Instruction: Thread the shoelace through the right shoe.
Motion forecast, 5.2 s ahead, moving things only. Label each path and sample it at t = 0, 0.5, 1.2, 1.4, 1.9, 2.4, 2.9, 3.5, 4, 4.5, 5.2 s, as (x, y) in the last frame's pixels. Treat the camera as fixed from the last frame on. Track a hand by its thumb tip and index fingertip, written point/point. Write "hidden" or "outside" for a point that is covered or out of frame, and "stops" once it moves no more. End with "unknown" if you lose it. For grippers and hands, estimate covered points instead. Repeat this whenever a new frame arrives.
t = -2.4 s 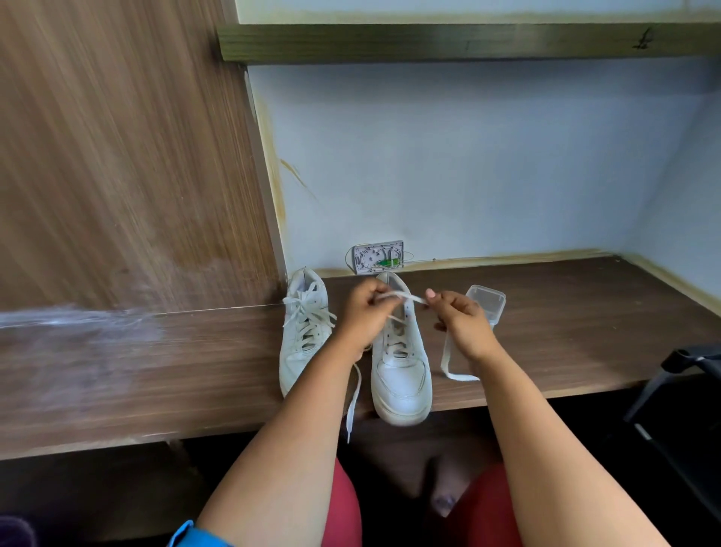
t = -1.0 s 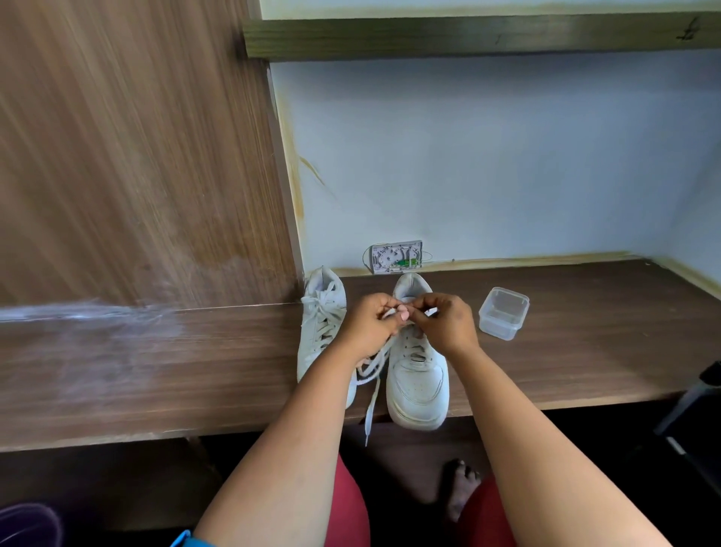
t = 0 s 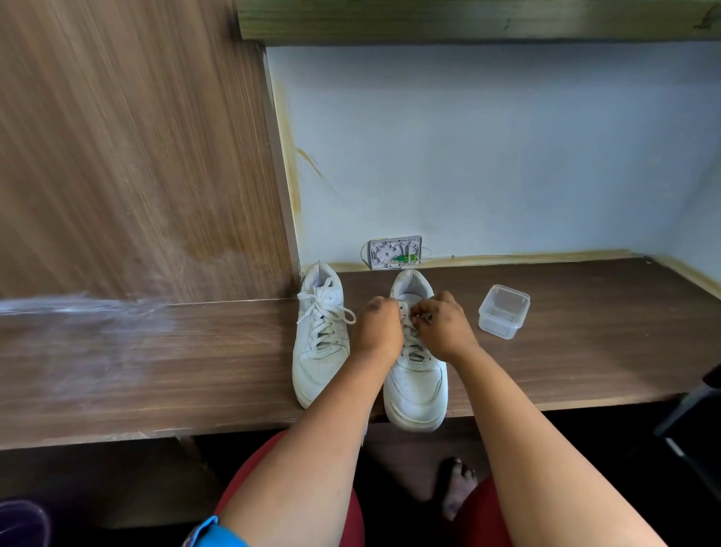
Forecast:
white shoelace: (410, 334) (409, 332) (404, 329) (405, 333) (403, 326) (403, 333) (414, 316) (412, 316) (412, 316) (415, 319) (427, 284)
left hand: (388, 313)/(394, 313) (395, 310)/(398, 319) (395, 306)/(399, 296) (400, 300)/(407, 286) (399, 303)/(406, 298) (400, 306)/(409, 293) (402, 301)/(409, 302) (397, 300)/(411, 303) (400, 299)/(414, 301) (416, 321)/(403, 324) (420, 275)/(419, 296)
right hand: (419, 318)/(411, 318) (415, 319)/(411, 315) (412, 315)/(413, 312) (413, 315)/(415, 314) (410, 315)/(411, 310) (413, 323)/(411, 311) (503, 294)/(501, 288) (500, 290)/(499, 288) (464, 283)/(460, 287) (454, 281)/(450, 288) (443, 291)/(440, 285)

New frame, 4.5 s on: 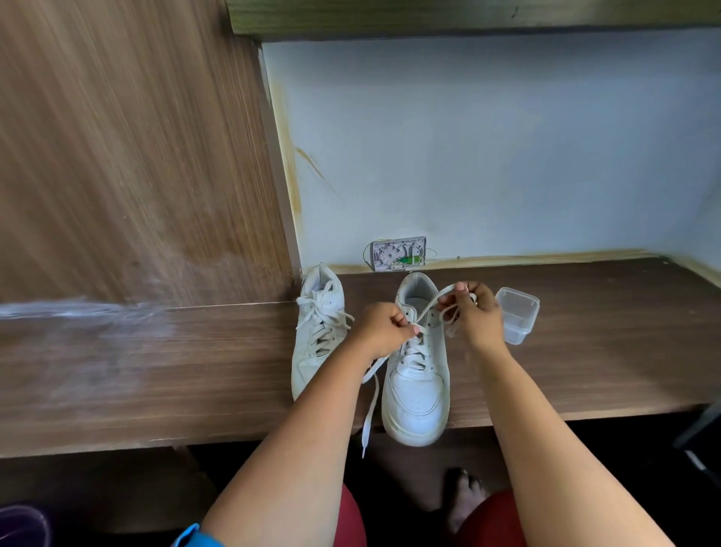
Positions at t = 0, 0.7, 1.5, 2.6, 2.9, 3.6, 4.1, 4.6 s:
white shoelace: (418, 325) (430, 290) (429, 311) (424, 341) (421, 343) (418, 319) stops
left hand: (419, 327)/(406, 331) (421, 282)/(421, 304) (416, 298)/(420, 319) (421, 316)/(425, 310) (419, 316)/(424, 312) (369, 289)/(379, 279) (349, 268)/(352, 267) (351, 260)/(354, 263)
right hand: (459, 286)/(454, 293) (447, 297)/(444, 291) (447, 315)/(437, 326) (444, 335)/(448, 345) (444, 331)/(445, 337) (457, 330)/(435, 315) (458, 329)/(440, 319) (459, 331)/(442, 320)

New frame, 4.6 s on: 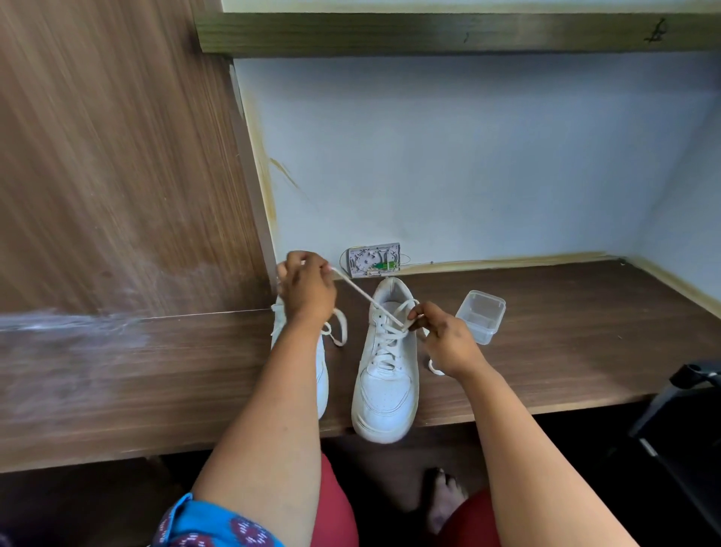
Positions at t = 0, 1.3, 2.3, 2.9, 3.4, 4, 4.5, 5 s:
white shoelace: (389, 317) (395, 328) (405, 300) (394, 319) (397, 328) (393, 337) (376, 326) (384, 335)
left hand: (324, 267)/(327, 269) (386, 301)/(380, 312) (375, 285)/(371, 305) (379, 310)/(371, 319) (388, 296)/(367, 311) (379, 329)/(374, 324) (316, 334)/(316, 335) (367, 322)/(355, 326)
right hand: (428, 332)/(410, 322) (369, 384)/(419, 327) (453, 296)/(441, 307) (416, 323)/(409, 311) (406, 315)/(402, 314) (392, 322)/(385, 328) (383, 326)/(380, 321) (387, 325)/(386, 319)

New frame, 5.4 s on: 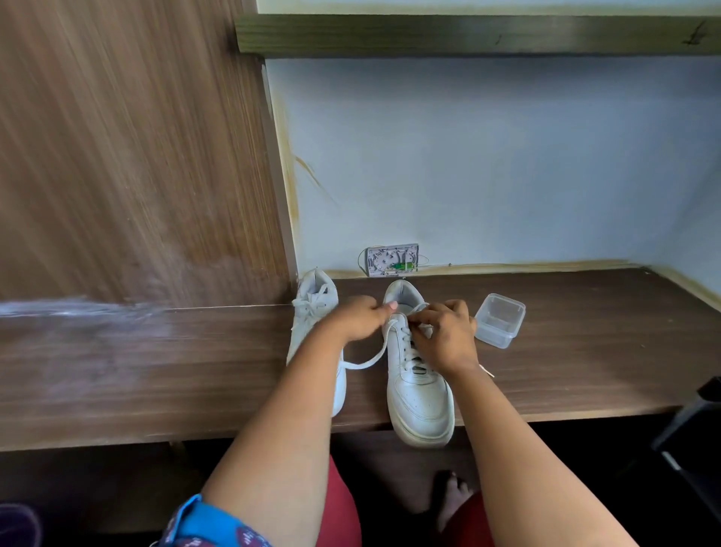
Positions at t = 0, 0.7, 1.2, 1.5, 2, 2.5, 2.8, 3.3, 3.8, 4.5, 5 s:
white shoelace: (401, 336) (401, 335) (402, 336) (396, 322) (401, 332) (404, 340) (403, 343) (403, 342) (403, 339) (406, 328) (412, 342)
left hand: (398, 305)/(382, 323) (399, 306)/(385, 320) (399, 321)/(391, 330) (351, 308)/(345, 311) (389, 306)/(381, 315) (396, 316)/(390, 318) (400, 320)/(391, 330) (399, 324)/(390, 325) (389, 320)/(387, 325) (360, 305)/(341, 303) (422, 278)/(425, 296)
right hand: (412, 325)/(406, 319) (413, 327)/(408, 322) (431, 332)/(403, 312) (432, 318)/(418, 314) (413, 321)/(406, 315) (410, 325)/(405, 321) (410, 327)/(409, 322) (410, 327)/(405, 322) (411, 327)/(404, 314) (420, 290)/(423, 292) (434, 285)/(428, 303)

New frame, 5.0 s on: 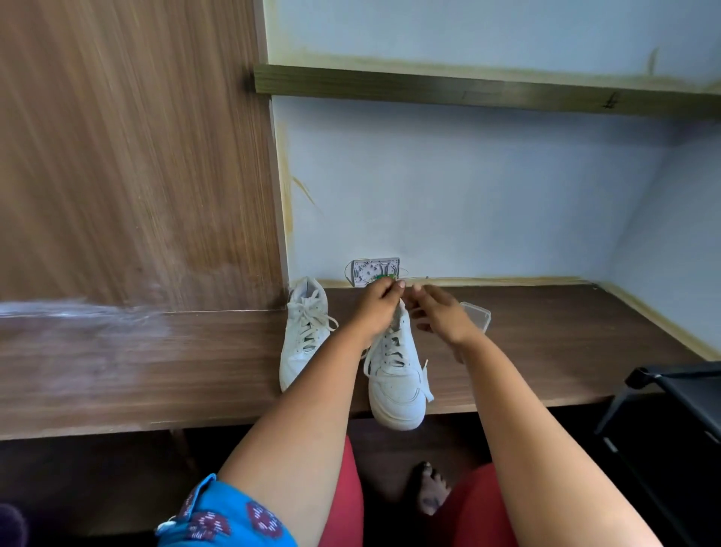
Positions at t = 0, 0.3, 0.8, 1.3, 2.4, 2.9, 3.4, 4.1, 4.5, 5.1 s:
white shoelace: (393, 336) (391, 355) (399, 321) (399, 327) (393, 340) (395, 343) (395, 342) (415, 323) (398, 339) (395, 337)
left hand: (403, 282)/(405, 298) (392, 340)/(391, 337) (380, 292)/(376, 309) (402, 305)/(403, 320) (387, 308)/(387, 311) (399, 316)/(397, 319) (400, 316)/(399, 322) (402, 315)/(398, 319) (401, 315)/(397, 318) (386, 314)/(392, 314)
right hand: (412, 288)/(407, 303) (392, 384)/(396, 372) (431, 328)/(433, 343) (410, 314)/(415, 323) (407, 312)/(406, 317) (413, 314)/(412, 318) (420, 319)/(418, 324) (476, 314)/(469, 311) (422, 319)/(430, 330) (410, 322)/(417, 330)

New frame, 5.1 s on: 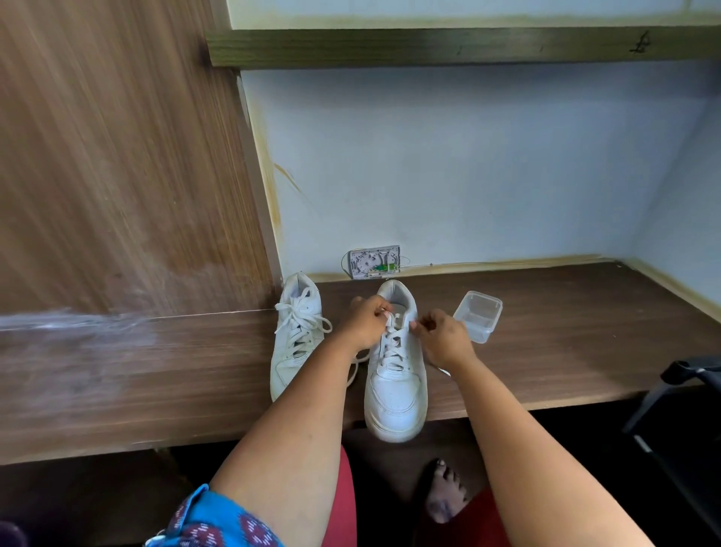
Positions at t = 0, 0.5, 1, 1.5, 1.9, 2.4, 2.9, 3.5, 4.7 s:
white shoelace: (394, 336) (395, 330) (394, 333) (393, 332) (385, 354) (396, 359) (398, 345) (398, 343) (402, 353)
left hand: (383, 311)/(390, 310) (372, 309)/(366, 313) (383, 310)/(377, 325) (357, 317)/(355, 333) (381, 294)/(367, 332) (385, 329)/(394, 336) (393, 312)/(401, 314) (395, 309)/(392, 316) (404, 318)/(404, 326)
right hand: (410, 319)/(418, 327) (445, 318)/(448, 323) (411, 320)/(420, 327) (425, 319)/(423, 337) (383, 324)/(374, 329) (398, 346)/(387, 341) (416, 291)/(413, 281) (415, 313)/(438, 327) (402, 335)/(424, 342)

